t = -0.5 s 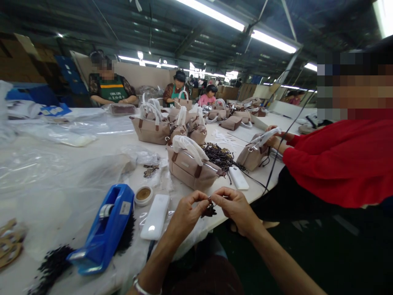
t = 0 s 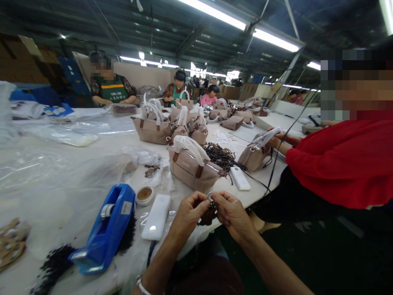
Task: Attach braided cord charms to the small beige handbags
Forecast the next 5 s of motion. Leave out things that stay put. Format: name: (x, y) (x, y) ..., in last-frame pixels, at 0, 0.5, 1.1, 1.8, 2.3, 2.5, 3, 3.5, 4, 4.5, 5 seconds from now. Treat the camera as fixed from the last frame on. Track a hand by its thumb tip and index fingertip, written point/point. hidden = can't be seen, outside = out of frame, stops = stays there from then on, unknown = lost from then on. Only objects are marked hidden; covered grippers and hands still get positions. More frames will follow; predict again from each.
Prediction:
braided cord charm with metal ring: (208, 212) (205, 210) (206, 187) (208, 180) (204, 181) (206, 180) (205, 181) (204, 185) (199, 181) stops
small beige handbag: (193, 167) (193, 167) (194, 159) (191, 164) (187, 166) (186, 167) (189, 166) (188, 169) (187, 164) (189, 168) (189, 168)
left hand: (212, 198)/(208, 205) (205, 195)/(205, 200) (202, 167)/(202, 165) (206, 167)/(205, 172) (205, 168)/(204, 172) (205, 170)/(202, 176) (205, 171)/(205, 174) (203, 177)/(203, 178) (202, 170)/(202, 174) (196, 176)/(196, 173) (209, 192)/(208, 194)
right hand: (214, 192)/(215, 200) (213, 192)/(213, 199) (210, 171)/(211, 178) (214, 167)/(214, 173) (207, 166)/(206, 172) (207, 170)/(211, 174) (206, 166)/(210, 173) (205, 174)/(208, 176) (204, 169)/(209, 173) (208, 191)/(209, 191) (204, 203)/(200, 204)

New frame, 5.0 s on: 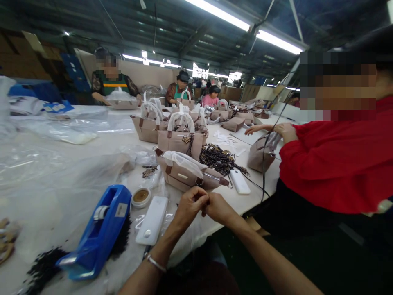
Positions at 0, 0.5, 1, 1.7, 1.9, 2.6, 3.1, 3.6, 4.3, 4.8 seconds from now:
braided cord charm with metal ring: (200, 184) (200, 184) (200, 184) (201, 188) (202, 191) (200, 190) (200, 193) (198, 194) (198, 190) (197, 189)
left hand: (208, 197)/(207, 199) (211, 200)/(211, 197) (200, 194)/(200, 194) (200, 190)/(200, 187) (200, 189)/(201, 186) (196, 186)/(196, 183) (199, 186)/(199, 186) (201, 186)/(200, 186) (194, 183)/(196, 185) (188, 177)/(188, 181)
right hand: (202, 207)/(199, 209) (205, 211)/(203, 212) (207, 197)/(207, 200) (209, 187)/(207, 191) (208, 186)/(205, 189) (207, 184)/(202, 187) (207, 185)/(203, 188) (208, 187)/(203, 188) (207, 187)/(203, 186) (206, 185)/(204, 185)

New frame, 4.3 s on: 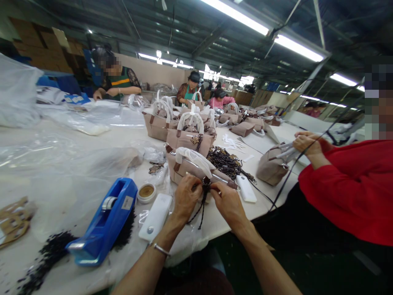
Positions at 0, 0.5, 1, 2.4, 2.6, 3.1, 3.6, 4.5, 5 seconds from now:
left hand: (200, 184)/(202, 186) (195, 178)/(194, 181) (201, 184)/(202, 184) (205, 181)/(198, 174) (203, 182)/(197, 174) unknown
right hand: (213, 190)/(209, 188) (212, 188)/(210, 187) (212, 187)/(208, 181) (208, 185)/(205, 183) (209, 184)/(206, 183) (209, 183)/(206, 182) (210, 180)/(207, 182) (212, 176)/(206, 172) (212, 174)/(211, 176)

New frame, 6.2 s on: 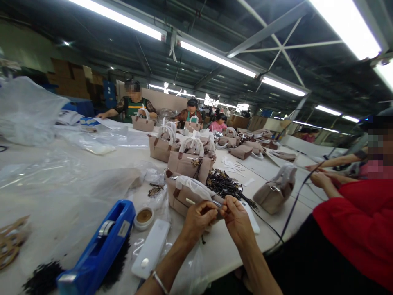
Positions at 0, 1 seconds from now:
left hand: (217, 210)/(217, 211) (209, 206)/(205, 209)
right hand: (228, 199)/(228, 199) (211, 208)/(213, 211)

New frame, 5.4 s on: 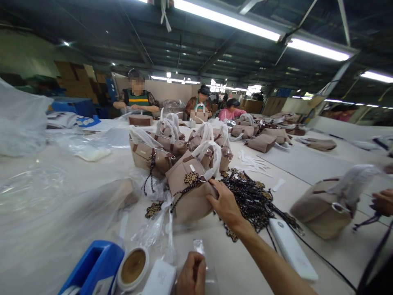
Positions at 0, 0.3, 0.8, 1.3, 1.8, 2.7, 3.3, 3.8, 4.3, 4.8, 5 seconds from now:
small beige handbag: (192, 188) (204, 204) (242, 261) (253, 287) outside stops
right hand: (212, 194)/(208, 180) (227, 206)/(219, 197) (271, 275)/(264, 243) (287, 284)/(278, 252) outside (188, 286)/(190, 274) (186, 289)/(181, 285) outside outside outside outside

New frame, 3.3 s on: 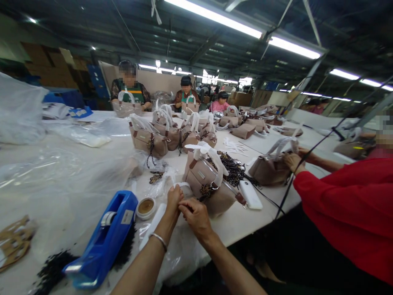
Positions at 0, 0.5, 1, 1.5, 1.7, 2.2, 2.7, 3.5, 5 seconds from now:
braided cord charm with metal ring: (206, 190) (206, 190) (206, 190) (206, 190) (206, 190) (206, 190) (209, 192) (209, 193) (214, 198)
left hand: (182, 179)/(176, 188) (174, 174)/(173, 178) (201, 212)/(201, 195) (220, 236)/(221, 241) (212, 232)/(213, 237) (223, 232)/(223, 238) (212, 198)/(211, 196) (213, 195)/(213, 190) (209, 192)/(209, 192)
right hand: (180, 205)/(177, 205) (225, 218)/(216, 224) (252, 227)/(243, 229) (264, 236)/(256, 240) (264, 237)/(261, 233) (225, 233)/(221, 233) (233, 215)/(231, 218) (218, 194)/(215, 195) (216, 197)/(214, 200)

